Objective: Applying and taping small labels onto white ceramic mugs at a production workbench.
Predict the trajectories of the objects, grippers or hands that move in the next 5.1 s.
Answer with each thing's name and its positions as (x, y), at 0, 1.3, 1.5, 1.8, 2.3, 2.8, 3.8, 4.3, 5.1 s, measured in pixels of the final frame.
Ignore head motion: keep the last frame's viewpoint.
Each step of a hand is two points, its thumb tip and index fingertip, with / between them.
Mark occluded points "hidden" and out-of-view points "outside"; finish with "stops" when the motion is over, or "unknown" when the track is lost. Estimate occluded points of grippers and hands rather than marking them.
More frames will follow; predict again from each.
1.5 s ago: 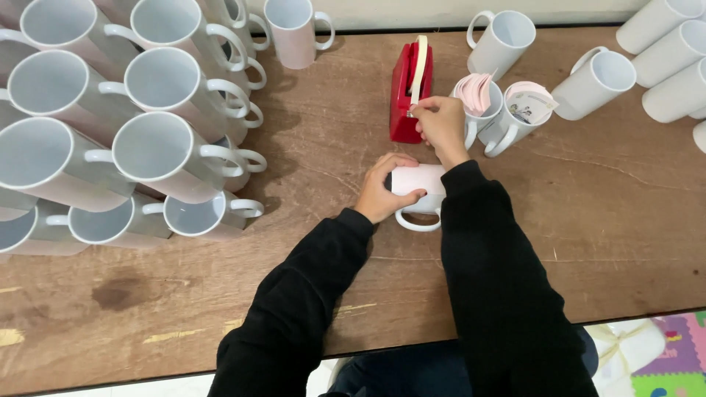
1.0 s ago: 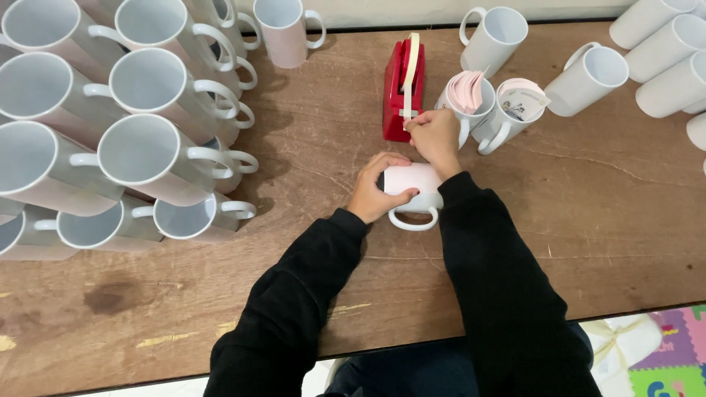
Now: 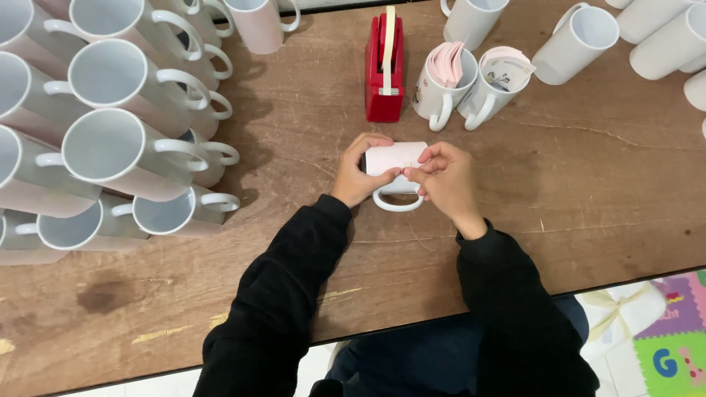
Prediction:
white mug with pink label: (397, 169) (398, 169) (398, 168) (399, 174) (396, 172) (275, 89) (254, 52) stops
left hand: (401, 171)/(391, 145) (401, 170)/(392, 145) (400, 170)/(392, 145) (402, 178)/(391, 150) (381, 150)/(371, 140) (270, 132)/(245, 123) (285, 84)/(265, 69) (497, 145)/(506, 135) (586, 62)/(585, 62)
right hand: (406, 172)/(417, 164) (402, 162)/(415, 144) (402, 178)/(412, 145) (413, 198)/(435, 140) (390, 209)/(392, 198) (306, 77)/(317, 102) (274, 58)/(285, 33) (517, 120)/(516, 118) (639, 31)/(695, 13)

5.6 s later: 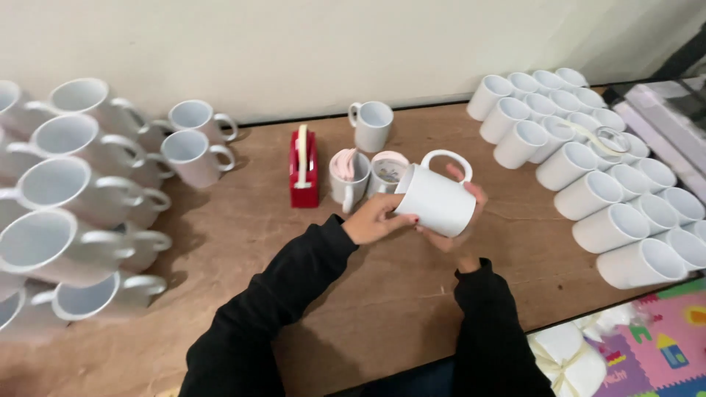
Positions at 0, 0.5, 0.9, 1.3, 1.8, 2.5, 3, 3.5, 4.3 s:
white ceramic mug: (436, 201) (277, 274) (288, 268) (291, 263) (293, 262) (299, 255) (309, 252) (293, 254) (296, 256)
pink paper label: hidden hidden hidden hidden (347, 166) (295, 269) (301, 256) (292, 258) (293, 260)
left hand: (419, 218)/(419, 216) (288, 278)/(276, 270) (295, 275)/(284, 272) (304, 268)/(290, 270) (304, 270)/(287, 274) (265, 238)/(298, 238) (307, 259)/(306, 253) (297, 271)/(278, 239) (299, 275)/(285, 244)
right hand: (407, 232)/(465, 184) (288, 300)/(286, 254) (294, 294)/(298, 251) (329, 218)/(343, 198) (350, 175)/(353, 174) (292, 243)/(289, 241) (301, 260)/(303, 242) (305, 273)/(305, 244) (323, 254)/(319, 234)

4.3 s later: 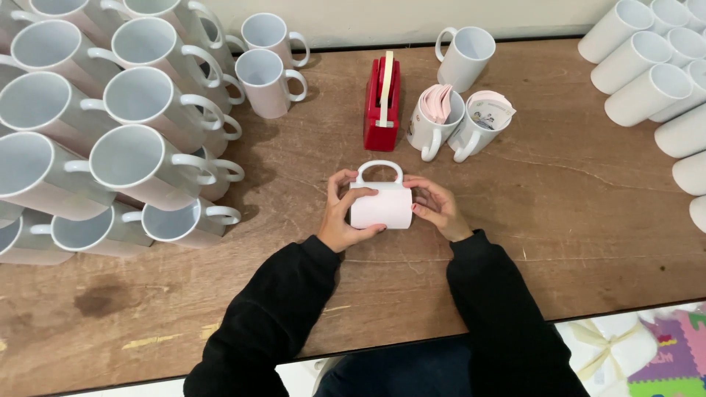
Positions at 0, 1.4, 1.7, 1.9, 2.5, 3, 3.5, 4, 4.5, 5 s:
small piece of tape: hidden hidden hidden hidden hidden hidden hidden (381, 124) (390, 145) (424, 195)
right hand: (410, 205)/(404, 183) (411, 217)/(407, 181) (411, 216)/(408, 187) (410, 216)/(407, 187) (410, 219)/(407, 188) (412, 219)/(408, 188) (386, 119)/(390, 121) (382, 120)/(384, 120) (389, 141)/(389, 141) (425, 196)/(426, 195)

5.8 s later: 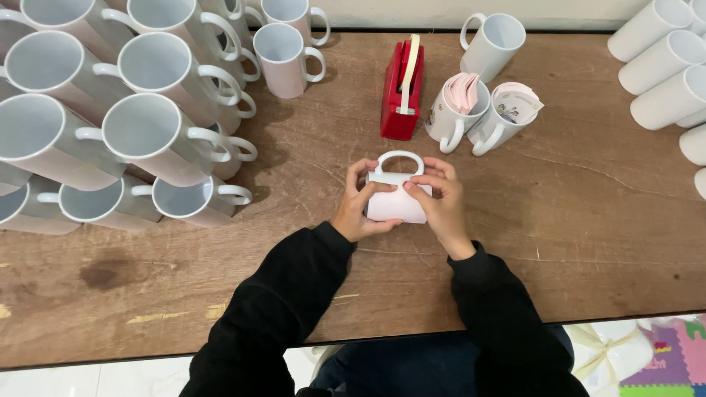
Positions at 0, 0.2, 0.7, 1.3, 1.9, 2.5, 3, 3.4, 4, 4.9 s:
pink paper label: (397, 203) (397, 204) (391, 205) (399, 192) (400, 182) stops
small piece of tape: hidden hidden hidden hidden hidden hidden (401, 123) (404, 131) (435, 194) (404, 202)
left hand: (402, 222)/(393, 187) (402, 222)/(393, 187) (402, 223)/(393, 187) (401, 212)/(365, 157) (398, 202)/(390, 206) stops
right hand: (405, 186)/(410, 181) (403, 186)/(409, 183) (403, 190)/(399, 180) (409, 215)/(410, 172) (412, 203)/(408, 162) (404, 106)/(403, 110) (402, 121)/(401, 121) (407, 124)/(406, 129) (436, 196)/(435, 196) (406, 191)/(426, 187)

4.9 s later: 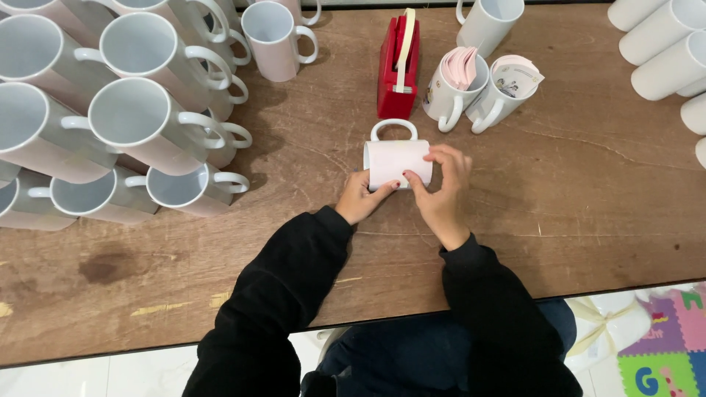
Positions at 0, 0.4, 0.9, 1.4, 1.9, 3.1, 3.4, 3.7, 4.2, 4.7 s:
white ceramic mug: (396, 164) (397, 164) (398, 180) (388, 142) (390, 166) (390, 160) stops
pink paper label: (399, 163) (399, 164) (401, 186) hidden hidden hidden hidden hidden hidden hidden
pink printed paper label: hidden hidden hidden hidden hidden (530, 67) (534, 62) (399, 150) (389, 156) (393, 152)
left hand: (398, 181)/(390, 186) (397, 179)/(392, 185) (390, 212)/(392, 199) (356, 146)/(368, 145) (381, 184)/(383, 173) (380, 169)/(381, 166) (380, 170)/(382, 166) (373, 161)/(379, 156) (377, 164)/(380, 169) (397, 165)/(390, 136)
right hand: (406, 169)/(426, 164) (398, 182)/(413, 159) (419, 161)/(437, 119) (412, 167)/(405, 158) (411, 195)/(411, 183) (549, 67)/(550, 53) (552, 75)/(550, 79) (399, 162)/(394, 161) (405, 168)/(404, 139) (411, 170)/(415, 124)

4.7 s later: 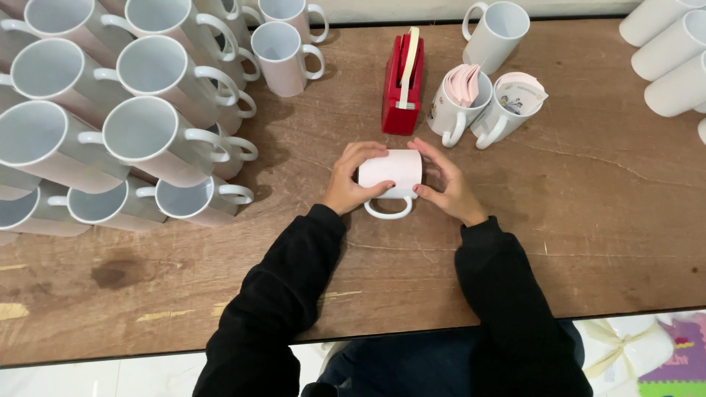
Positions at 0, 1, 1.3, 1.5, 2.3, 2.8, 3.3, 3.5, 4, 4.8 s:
small piece of tape: hidden hidden hidden hidden (401, 113) (406, 123) (440, 162) (430, 176) (410, 153) (388, 155)
right hand: (408, 187)/(414, 141) (415, 176)/(413, 146) (421, 163)/(422, 134) (415, 109)/(419, 101) (400, 112)/(401, 113) (402, 121)/(404, 125) (439, 166)/(441, 162) (434, 181)/(438, 177) (413, 154)/(413, 154) (393, 153)/(394, 149)

